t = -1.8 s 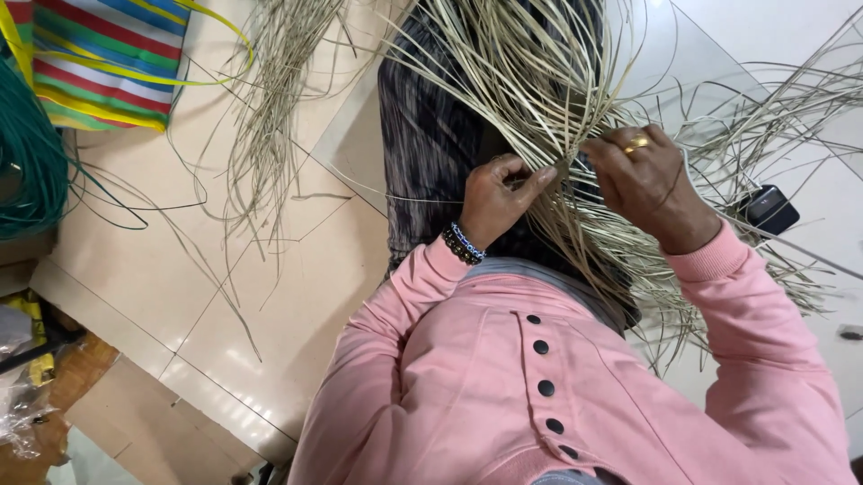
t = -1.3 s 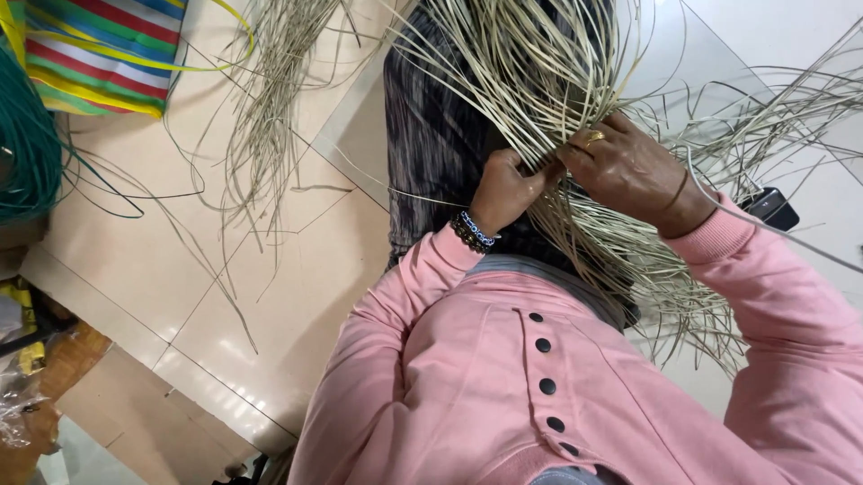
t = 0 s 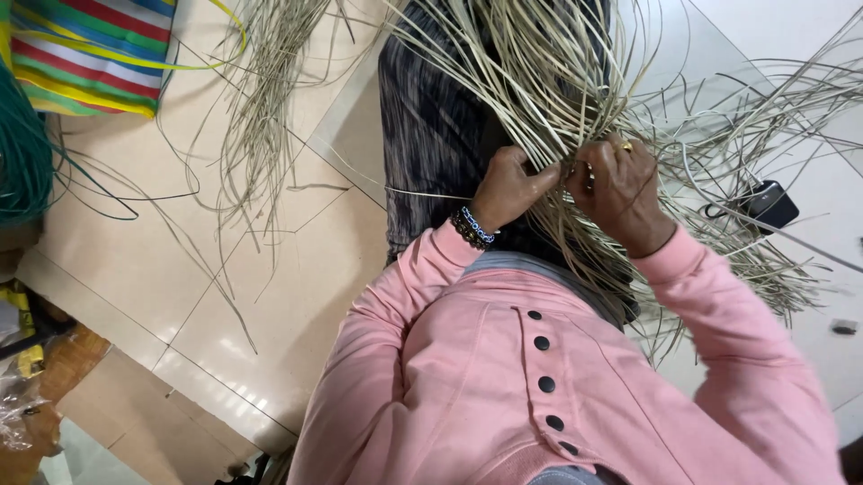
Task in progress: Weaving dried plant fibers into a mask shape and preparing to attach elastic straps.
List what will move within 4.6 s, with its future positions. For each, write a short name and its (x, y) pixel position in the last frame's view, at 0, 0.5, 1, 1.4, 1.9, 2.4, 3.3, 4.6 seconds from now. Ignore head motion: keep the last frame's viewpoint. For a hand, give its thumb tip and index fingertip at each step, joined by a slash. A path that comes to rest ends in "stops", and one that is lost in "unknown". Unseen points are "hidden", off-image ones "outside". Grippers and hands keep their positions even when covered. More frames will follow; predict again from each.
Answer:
left hand: (561, 162)/(521, 177) (570, 158)/(523, 183) (543, 174)/(525, 179) (537, 171)/(537, 170) (540, 177)/(539, 162) (537, 175)/(539, 170) (537, 173)/(545, 170) (531, 170)/(541, 170)
right hand: (583, 164)/(583, 160) (584, 166)/(578, 166) (651, 168)/(658, 168) (603, 171)/(612, 169) (561, 170)/(555, 167) (553, 192)/(543, 183) (553, 187)/(551, 189) (547, 187)/(546, 185)

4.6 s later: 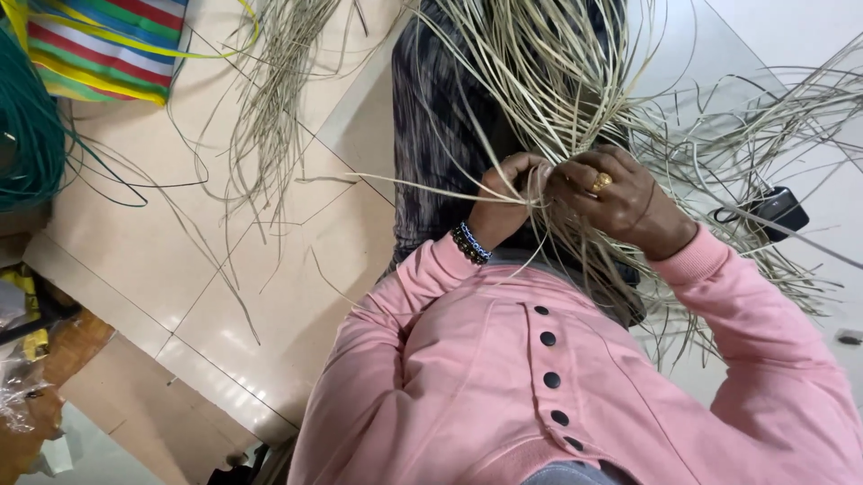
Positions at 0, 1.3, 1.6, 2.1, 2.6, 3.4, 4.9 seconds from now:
left hand: (541, 169)/(551, 169) (541, 173)/(549, 173) (549, 177)/(552, 172) (546, 177)/(541, 172) (548, 188)/(542, 175) (525, 167)/(529, 166) (545, 160)/(541, 160)
right hand: (557, 185)/(556, 183) (561, 188)/(556, 189) (563, 169)/(559, 177) (560, 188)/(558, 189) (545, 150)/(540, 147) (552, 206)/(550, 199) (751, 316)/(822, 327)

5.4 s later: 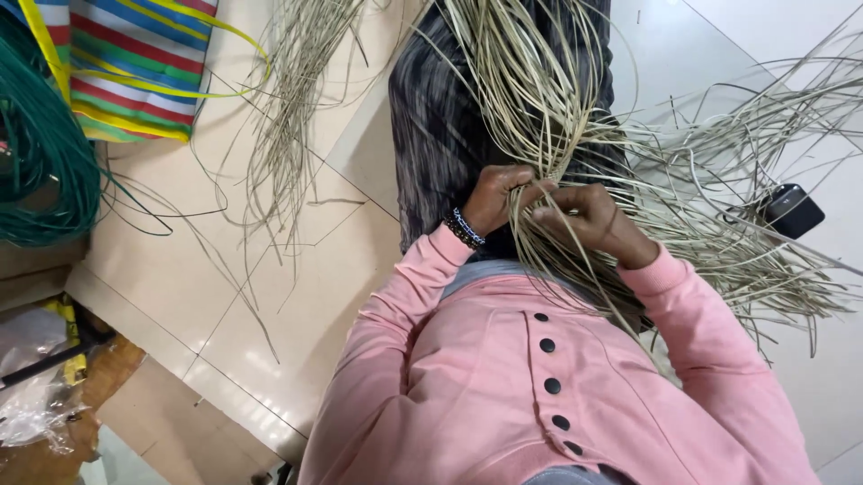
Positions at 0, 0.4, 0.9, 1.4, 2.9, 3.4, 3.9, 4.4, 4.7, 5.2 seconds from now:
left hand: (551, 184)/(518, 198) (454, 48)/(471, 40) (500, 148)/(491, 160) (536, 175)/(512, 211) (520, 210)/(510, 219) (545, 182)/(526, 180) (532, 183)/(529, 188) (542, 190)/(540, 189) (536, 192)/(540, 187) (532, 195)/(535, 197)
right hand: (541, 216)/(550, 228) (537, 210)/(553, 232) (541, 197)/(548, 216) (550, 200)/(548, 215) (577, 192)/(572, 183) (565, 185)/(558, 207) (568, 190)/(560, 199) (561, 197)/(555, 190) (552, 187)/(548, 180) (542, 210)/(538, 209)

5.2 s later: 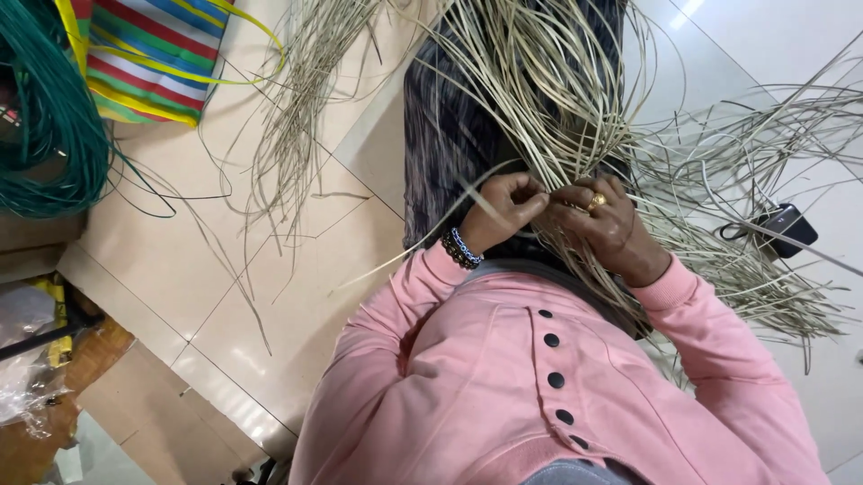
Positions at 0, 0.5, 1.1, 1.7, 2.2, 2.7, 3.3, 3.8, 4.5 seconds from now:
left hand: (542, 198)/(545, 200) (540, 202)/(549, 195) (552, 212)/(553, 199) (553, 201)/(557, 197) (545, 194)/(554, 188) (547, 212)/(563, 197) (563, 208)/(565, 188) (559, 194)/(568, 183) (555, 194)/(555, 186)
right hand: (553, 213)/(549, 212) (559, 210)/(558, 198) (562, 202)/(553, 193) (572, 209)/(560, 201) (561, 215)/(557, 209) (568, 198)/(567, 190) (570, 185)/(565, 186) (576, 204)/(576, 207) (562, 207)/(563, 206)

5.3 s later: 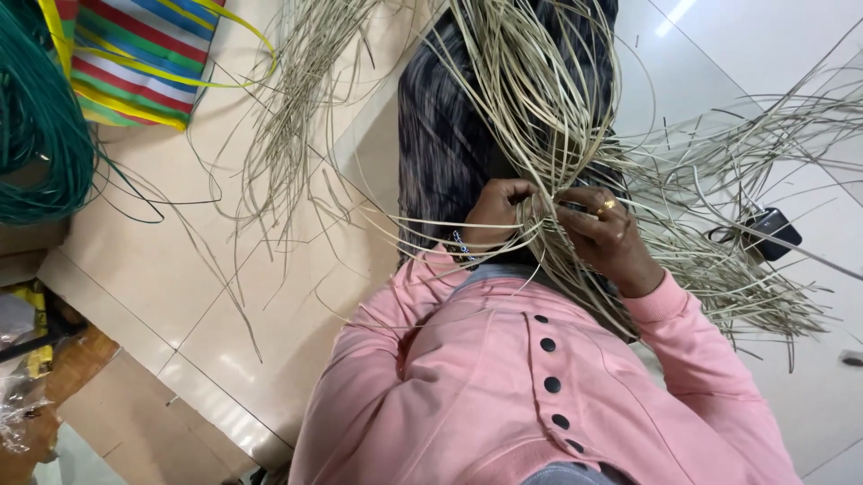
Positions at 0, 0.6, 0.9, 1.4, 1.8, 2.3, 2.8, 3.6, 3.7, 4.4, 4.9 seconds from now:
partly woven dried-fiber piece with long loose strands: (550, 186) (545, 181) (548, 180) (544, 181) (540, 182) (550, 185) (549, 175) (559, 189) (556, 189) (547, 189) (542, 163)
left hand: (543, 200)/(545, 204) (536, 203)/(537, 199) (546, 217)/(550, 194) (539, 217)/(536, 208) (537, 215)/(535, 196) (545, 188)/(539, 180) (529, 163)/(534, 160) (558, 203)/(549, 189) (555, 189)/(548, 186) (478, 177)/(484, 180) (502, 165)/(510, 174)
right hand: (562, 214)/(548, 213) (551, 204)/(548, 200) (554, 195)/(544, 192) (544, 200)/(544, 197) (545, 235)/(546, 238) (511, 244)/(530, 212) (629, 304)/(636, 284) (549, 225)/(545, 225) (547, 224)/(553, 230) (541, 219)/(545, 230) (517, 234)/(511, 222)

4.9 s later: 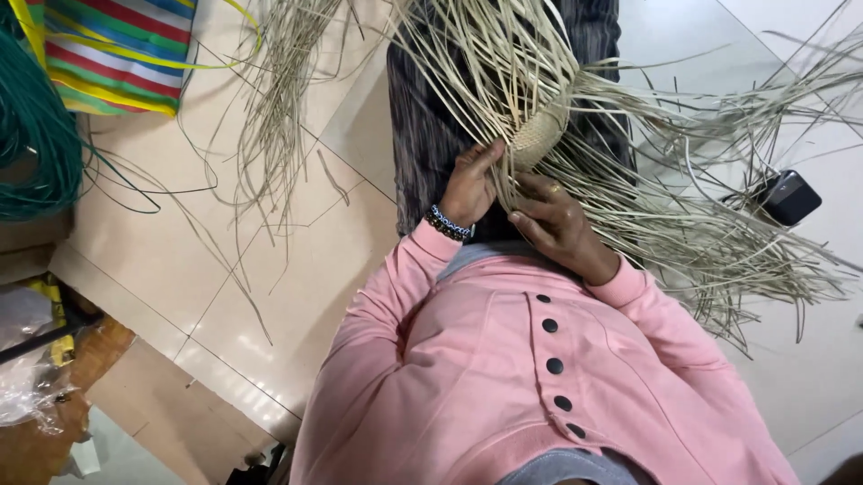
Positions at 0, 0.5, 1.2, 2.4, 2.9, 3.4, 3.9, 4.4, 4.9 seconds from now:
partly woven dried-fiber piece with long loose strands: (537, 140) (540, 139) (550, 139) (559, 148) (552, 154) stops
left hand: (496, 143)/(505, 152) (508, 143)/(516, 146) (545, 166)/(543, 150) (524, 214)/(531, 221) (531, 159)/(513, 172) (533, 167)/(532, 171) (536, 168)/(540, 166) (532, 169)/(532, 174) (533, 180)/(541, 175)
right hand: (513, 216)/(507, 204) (544, 213)/(531, 214) (550, 164)/(539, 142) (573, 159)/(564, 188) (555, 170)/(548, 183) (586, 161)/(585, 149) (552, 164)/(545, 163) (550, 178)/(545, 171) (547, 180)/(548, 169)

